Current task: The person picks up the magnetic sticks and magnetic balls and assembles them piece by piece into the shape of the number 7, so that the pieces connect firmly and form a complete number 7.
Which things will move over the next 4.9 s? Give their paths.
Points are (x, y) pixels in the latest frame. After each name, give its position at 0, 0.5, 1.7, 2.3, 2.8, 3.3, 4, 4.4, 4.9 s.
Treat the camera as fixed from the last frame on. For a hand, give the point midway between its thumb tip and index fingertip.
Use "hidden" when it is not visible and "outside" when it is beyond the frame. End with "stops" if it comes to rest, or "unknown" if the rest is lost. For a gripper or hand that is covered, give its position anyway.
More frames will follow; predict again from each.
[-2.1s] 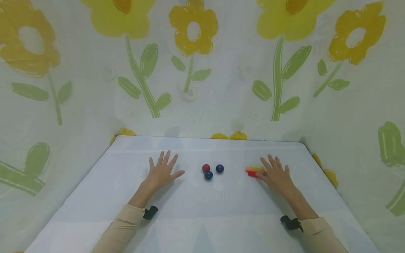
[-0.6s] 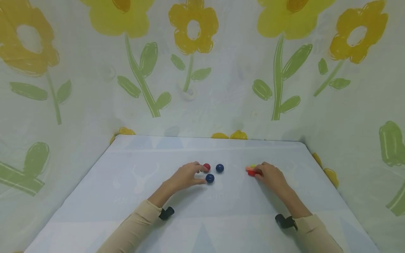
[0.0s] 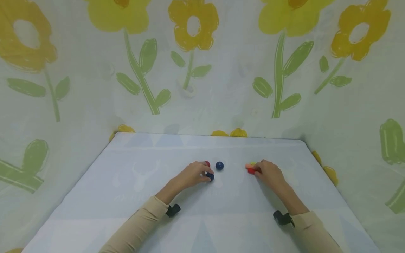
short red magnetic stick: (252, 171) (252, 171) (253, 172) (252, 172) (251, 172) (243, 171) (227, 174) (224, 175) (221, 176)
right hand: (255, 173) (255, 173) (255, 174) (254, 174) (253, 174) (244, 175) (227, 178) (223, 179) (221, 180)

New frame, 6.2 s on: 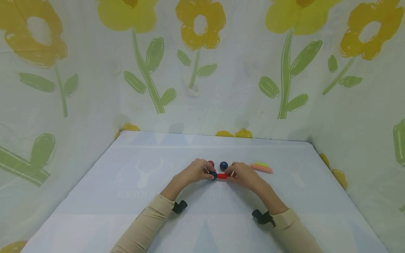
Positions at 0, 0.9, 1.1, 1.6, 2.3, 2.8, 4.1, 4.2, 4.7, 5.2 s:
dark blue magnetic ball: (223, 166) (223, 166) (223, 166) (223, 166) (224, 166) (224, 166) (231, 166) (232, 167) (234, 170) (236, 172)
right hand: (225, 179) (230, 175) (230, 172) (225, 167) (221, 168) (221, 167) (229, 169) (230, 170) (232, 172) (234, 174)

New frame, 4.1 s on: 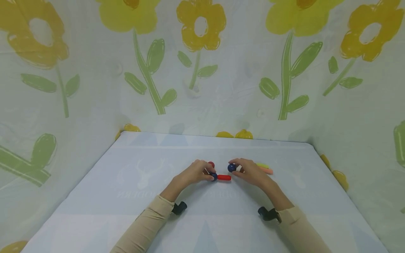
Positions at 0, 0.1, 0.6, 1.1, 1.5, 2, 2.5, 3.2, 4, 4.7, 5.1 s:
dark blue magnetic ball: (232, 167) (232, 168) (235, 171) (236, 173) (236, 174) (236, 175) stops
right hand: (230, 170) (230, 170) (232, 173) (234, 175) (234, 176) (235, 178) (235, 179) (235, 179) (234, 180) (236, 178) (243, 173)

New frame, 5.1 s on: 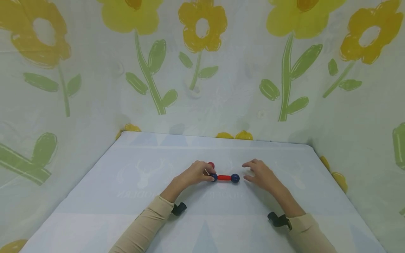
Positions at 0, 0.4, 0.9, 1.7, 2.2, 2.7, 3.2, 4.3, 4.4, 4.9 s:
right hand: (243, 174) (245, 174) (245, 175) (255, 171) (258, 172) (259, 173) (259, 174) (254, 176) stops

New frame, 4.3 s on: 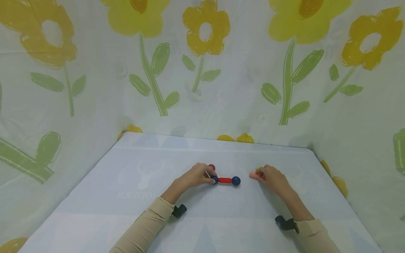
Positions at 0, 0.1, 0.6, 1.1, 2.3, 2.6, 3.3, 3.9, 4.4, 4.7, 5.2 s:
long peach magnetic stick: (256, 176) (256, 176) (256, 178) (255, 178) (254, 178) (253, 177) (247, 177) (247, 181) (246, 182) (243, 184) (241, 188)
right hand: (255, 178) (255, 178) (255, 179) (253, 179) (252, 179) (250, 178) (244, 178) (241, 177) (240, 181) (238, 184) (237, 186)

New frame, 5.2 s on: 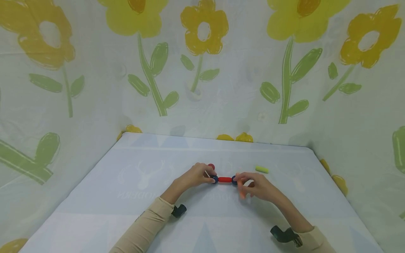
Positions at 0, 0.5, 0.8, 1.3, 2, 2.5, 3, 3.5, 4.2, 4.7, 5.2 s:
long peach magnetic stick: (240, 187) (240, 190) (239, 193) (239, 198) (239, 197) (237, 196) (236, 195) (234, 193) stops
left hand: (214, 181) (215, 181) (215, 180) (215, 181) (215, 181) (215, 181) (215, 179) (214, 177) (219, 179) (226, 189) (227, 189)
right hand: (236, 185) (235, 188) (235, 191) (234, 194) (233, 193) (233, 193) (232, 193) (230, 190) stops

